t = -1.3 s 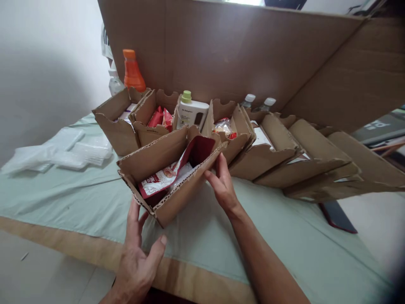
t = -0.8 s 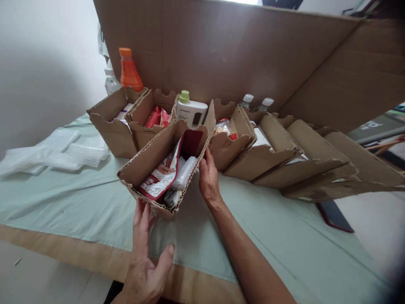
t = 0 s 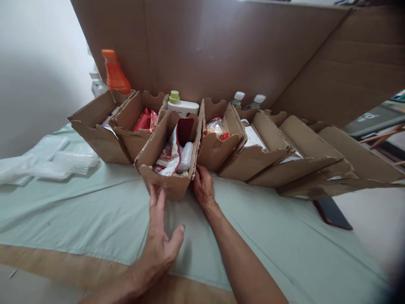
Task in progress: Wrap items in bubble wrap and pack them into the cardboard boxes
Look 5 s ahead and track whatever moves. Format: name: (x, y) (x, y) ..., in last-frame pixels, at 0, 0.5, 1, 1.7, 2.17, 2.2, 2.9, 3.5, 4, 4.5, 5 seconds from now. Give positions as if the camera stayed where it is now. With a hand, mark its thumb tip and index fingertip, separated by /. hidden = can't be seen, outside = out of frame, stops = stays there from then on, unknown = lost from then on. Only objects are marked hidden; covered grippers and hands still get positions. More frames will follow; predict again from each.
cardboard box with maroon and white pouch: (172, 156) (181, 136) (181, 114) stops
cardboard box with red snack bags: (139, 125) (139, 125) (139, 125) (125, 132) (160, 228) (169, 228) (193, 174) (200, 169) (192, 173) stops
bubble wrap sheet: (76, 160) (76, 160) (76, 160) (76, 160) (76, 160) (76, 160) (76, 160) (76, 160) (77, 157) (124, 214) (171, 242)
left hand: (178, 221)/(162, 189) (185, 186)/(181, 159) (167, 254)/(183, 237) (140, 247)/(138, 225) (111, 236)/(92, 212) (115, 235)/(96, 210) (161, 188)/(161, 176) (143, 202)/(142, 183) (72, 163)/(74, 155) (103, 217)/(113, 216) (139, 235)/(165, 222)
right hand: (194, 168)/(190, 164) (196, 168)/(192, 166) (196, 170)/(192, 168) (140, 141)/(136, 142) (244, 240)/(243, 222) (261, 239)/(260, 217) (215, 203)/(217, 192) (219, 203)/(222, 196) (218, 202)/(220, 199) (231, 214)/(231, 205) (187, 238)/(193, 211)

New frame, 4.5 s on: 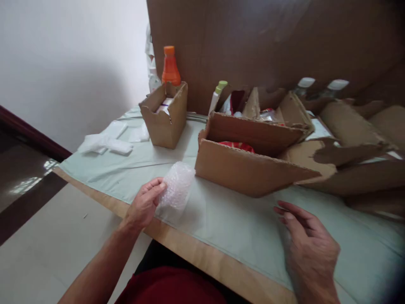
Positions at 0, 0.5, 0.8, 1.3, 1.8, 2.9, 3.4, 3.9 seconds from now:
bubble wrap sheet: (177, 186) (217, 219) (225, 226) (233, 238) (235, 229) (233, 235) (221, 248) (219, 231)
left hand: (167, 182)/(170, 185) (195, 202)/(211, 202) (212, 223)/(215, 220) (209, 222)/(210, 221) (198, 205)/(197, 186) (197, 211)/(196, 212) (217, 201)/(223, 189) (205, 257)/(217, 248)
right hand: (283, 210)/(282, 204) (236, 218)/(237, 199) (257, 233)/(253, 213) (269, 242)/(269, 227) (285, 239)/(302, 218) (277, 242)/(275, 243) (239, 303)/(228, 273) (248, 285)/(231, 267)

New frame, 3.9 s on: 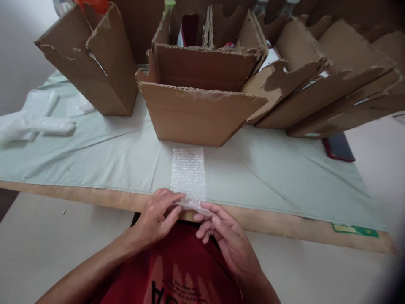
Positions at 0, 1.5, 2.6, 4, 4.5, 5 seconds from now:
bubble wrap sheet: (189, 182) (188, 175) (187, 175) (244, 164) (241, 95) (224, 102)
left hand: (178, 206)/(187, 196) (177, 191)/(183, 181) (177, 176)/(177, 166) (170, 104)/(178, 68) (167, 120)/(176, 115) (165, 120)/(163, 90)
right hand: (212, 214)/(201, 205) (198, 189)/(193, 185) (198, 188)/(194, 180) (261, 167)/(261, 159) (243, 87)/(254, 91) (227, 93)/(225, 93)

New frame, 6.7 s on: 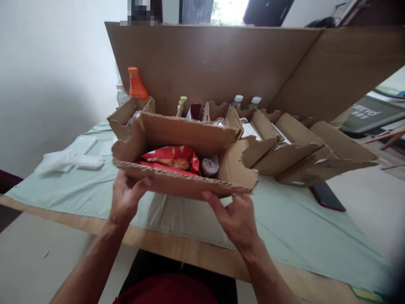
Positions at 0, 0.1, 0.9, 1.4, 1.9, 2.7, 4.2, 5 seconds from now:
cardboard box with red snack bags: (184, 160) (211, 170) (162, 167) (172, 154) (155, 146) (158, 132) (158, 117) (158, 117)
cardboard box with white and purple packs: (130, 114) (130, 114) (130, 114) (130, 114) (130, 114) (130, 114) (130, 114) (140, 154)
left hand: (151, 179)/(144, 168) (169, 180)/(164, 166) (131, 163)/(136, 159) unknown

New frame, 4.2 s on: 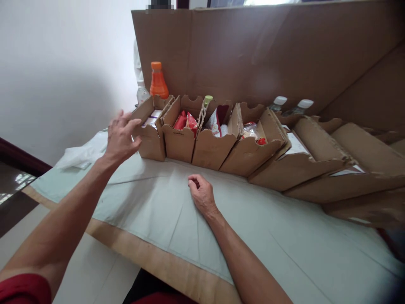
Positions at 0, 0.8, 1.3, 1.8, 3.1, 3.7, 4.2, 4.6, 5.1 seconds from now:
cardboard box with white and purple packs: (152, 127) (155, 166) (160, 173) (193, 178) (249, 177) (244, 180) stops
bubble wrap sheet: (125, 146) (125, 146) (125, 146) (125, 146) (150, 178) (201, 230) (218, 234) (219, 240) (221, 240)
left hand: (139, 137)/(142, 124) (183, 184)/(185, 196) (101, 142)/(100, 139) (147, 170)/(148, 165) (147, 190)/(153, 182) (211, 290)/(224, 278) (188, 236)/(192, 227) (178, 216)/(176, 209) (175, 224)/(175, 206)
right hand: (191, 181)/(187, 180) (200, 185)/(196, 182) (198, 204)/(198, 192) unknown

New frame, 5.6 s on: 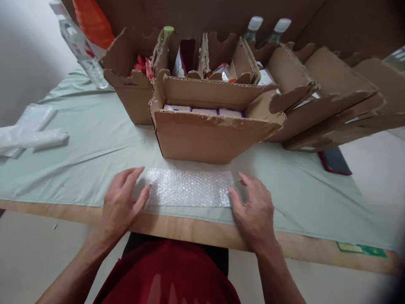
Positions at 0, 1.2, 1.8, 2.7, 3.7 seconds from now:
bubble wrap sheet: (190, 187) (188, 189) (191, 184) (202, 185) (234, 87)
left hand: (149, 185)/(148, 169) (184, 206)/(185, 181) (158, 191)/(158, 175) (164, 188)/(169, 177) (169, 95)/(168, 100)
right hand: (230, 187)/(234, 172) (194, 194)/(195, 174) (222, 190)/(223, 175) (233, 192)/(242, 171) (298, 81)/(285, 76)

